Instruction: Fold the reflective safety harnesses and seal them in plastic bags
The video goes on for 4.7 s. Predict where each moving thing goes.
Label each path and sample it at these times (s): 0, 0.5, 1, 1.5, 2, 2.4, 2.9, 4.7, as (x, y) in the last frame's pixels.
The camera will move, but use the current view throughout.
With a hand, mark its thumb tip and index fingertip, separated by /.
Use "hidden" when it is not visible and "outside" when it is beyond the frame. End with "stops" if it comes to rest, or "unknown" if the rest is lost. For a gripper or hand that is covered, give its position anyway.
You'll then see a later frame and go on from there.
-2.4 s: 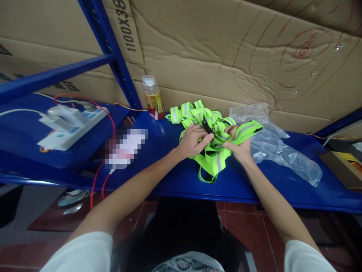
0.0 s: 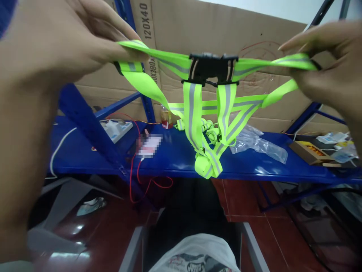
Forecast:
neon green reflective harness: hidden (213, 126) (199, 146) (201, 138) (200, 142) (199, 144) (201, 141) (203, 149)

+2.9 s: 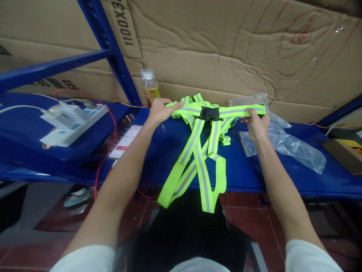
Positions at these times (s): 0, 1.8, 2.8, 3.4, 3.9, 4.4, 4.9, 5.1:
neon green reflective harness: (204, 138) (205, 155) (205, 157) (204, 159) (203, 157) (203, 159) (205, 158) (207, 156)
left hand: (184, 106)/(169, 111) (206, 113)/(197, 115) (204, 146)/(206, 135) (214, 144)/(206, 133) (204, 131)/(197, 130) (202, 139)/(192, 133) (198, 146)/(195, 141) (200, 143)/(196, 138)
right hand: (246, 107)/(249, 111) (228, 119)/(236, 132) (213, 136)/(214, 134) (211, 143)/(211, 139) (210, 142)/(218, 141) (206, 143)/(215, 145) (205, 141)/(209, 138) (207, 137)/(210, 135)

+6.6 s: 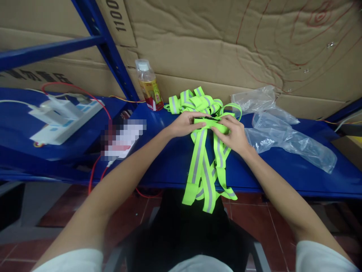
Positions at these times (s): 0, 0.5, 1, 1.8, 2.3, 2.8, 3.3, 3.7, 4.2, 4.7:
neon green reflective harness: (207, 150) (202, 147) (203, 149) (203, 153) (202, 157) (205, 157) (200, 151) (199, 149) (198, 153) (196, 149)
left hand: (209, 126)/(211, 119) (206, 125)/(208, 117) (200, 130)/(201, 124) (194, 135)/(194, 130) (191, 140)/(189, 134) (195, 143)/(194, 130) (195, 135)/(194, 123) (200, 133)/(199, 125) (198, 136)/(199, 134) (193, 139)/(197, 126)
right hand: (213, 128)/(216, 128) (211, 132)/(212, 115) (212, 131)/(212, 123) (212, 138)/(211, 136) (207, 143)/(211, 140) (207, 144)/(205, 133) (210, 142)/(211, 125) (210, 135)/(208, 126) (209, 136)/(212, 134) (206, 144)/(205, 128)

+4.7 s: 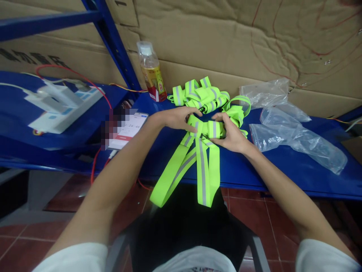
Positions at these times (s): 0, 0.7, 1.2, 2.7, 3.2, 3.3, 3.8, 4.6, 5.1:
neon green reflective harness: (201, 144) (203, 142) (202, 132) (205, 131) (206, 128) (207, 128) (205, 129) (208, 126) (210, 127)
left hand: (198, 133)/(202, 120) (200, 139)/(198, 127) (193, 130)/(194, 120) (195, 132)/(200, 120) (201, 132)/(196, 125) (202, 132)/(197, 124) (195, 141)/(201, 123) (197, 136)/(199, 134) (203, 126)/(203, 128)
right hand: (211, 139)/(211, 122) (210, 137)/(209, 124) (209, 133)/(209, 113) (210, 136)/(209, 125) (212, 138)/(211, 125) (214, 139)/(210, 118) (208, 138)/(208, 117) (213, 132)/(208, 126) (209, 141)/(208, 126)

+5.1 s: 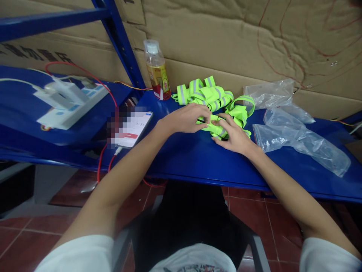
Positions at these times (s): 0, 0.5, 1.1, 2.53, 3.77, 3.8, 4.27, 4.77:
neon green reflective harness: (214, 127) (213, 124) (212, 130) (322, 83) (231, 119) (232, 118) (238, 114) (231, 115)
clear plastic zip bag: (269, 93) (269, 93) (269, 93) (274, 43) (218, 88) (218, 87) (221, 84) (213, 95)
left hand: (207, 125)/(207, 128) (212, 118)/(211, 118) (214, 111)/(211, 112) (263, 73)/(281, 66) (211, 92)/(207, 86) (211, 92)/(207, 86) (222, 112)/(229, 92) (223, 110)/(239, 93)
right hand: (212, 140)/(211, 126) (218, 133)/(213, 116) (216, 133)/(208, 120) (298, 90)/(310, 70) (237, 123)/(228, 108) (238, 121)/(229, 106) (237, 115)/(236, 101) (230, 124)/(243, 95)

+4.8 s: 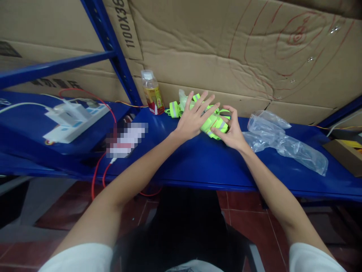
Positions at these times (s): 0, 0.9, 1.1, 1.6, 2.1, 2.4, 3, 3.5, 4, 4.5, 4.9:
neon green reflective harness: (213, 123) (210, 123) (213, 123) (205, 138) (206, 141) (206, 147) (204, 147) (203, 144) (199, 142) (196, 143) (192, 149)
clear plastic zip bag: (195, 108) (203, 122) (206, 122) (202, 137) (204, 139) (203, 145) (201, 145) (201, 141) (197, 139) (195, 140) (192, 146)
left hand: (207, 120)/(218, 106) (219, 126)/(222, 116) (225, 130)/(220, 112) (220, 123)/(213, 113) (210, 115)/(211, 120) (211, 124)/(205, 125) (210, 122)/(205, 123) (207, 118)/(200, 121) (206, 119)/(201, 119) (207, 120)/(200, 120) (209, 127)/(203, 127)
right hand: (211, 130)/(221, 107) (206, 134)/(223, 109) (213, 132)/(232, 109) (207, 136)/(209, 114) (210, 133)/(210, 125) (211, 126)/(214, 133) (210, 130)/(213, 130) (211, 122)/(213, 123) (214, 124)/(215, 124) (214, 132)/(216, 128) (216, 141)/(219, 140)

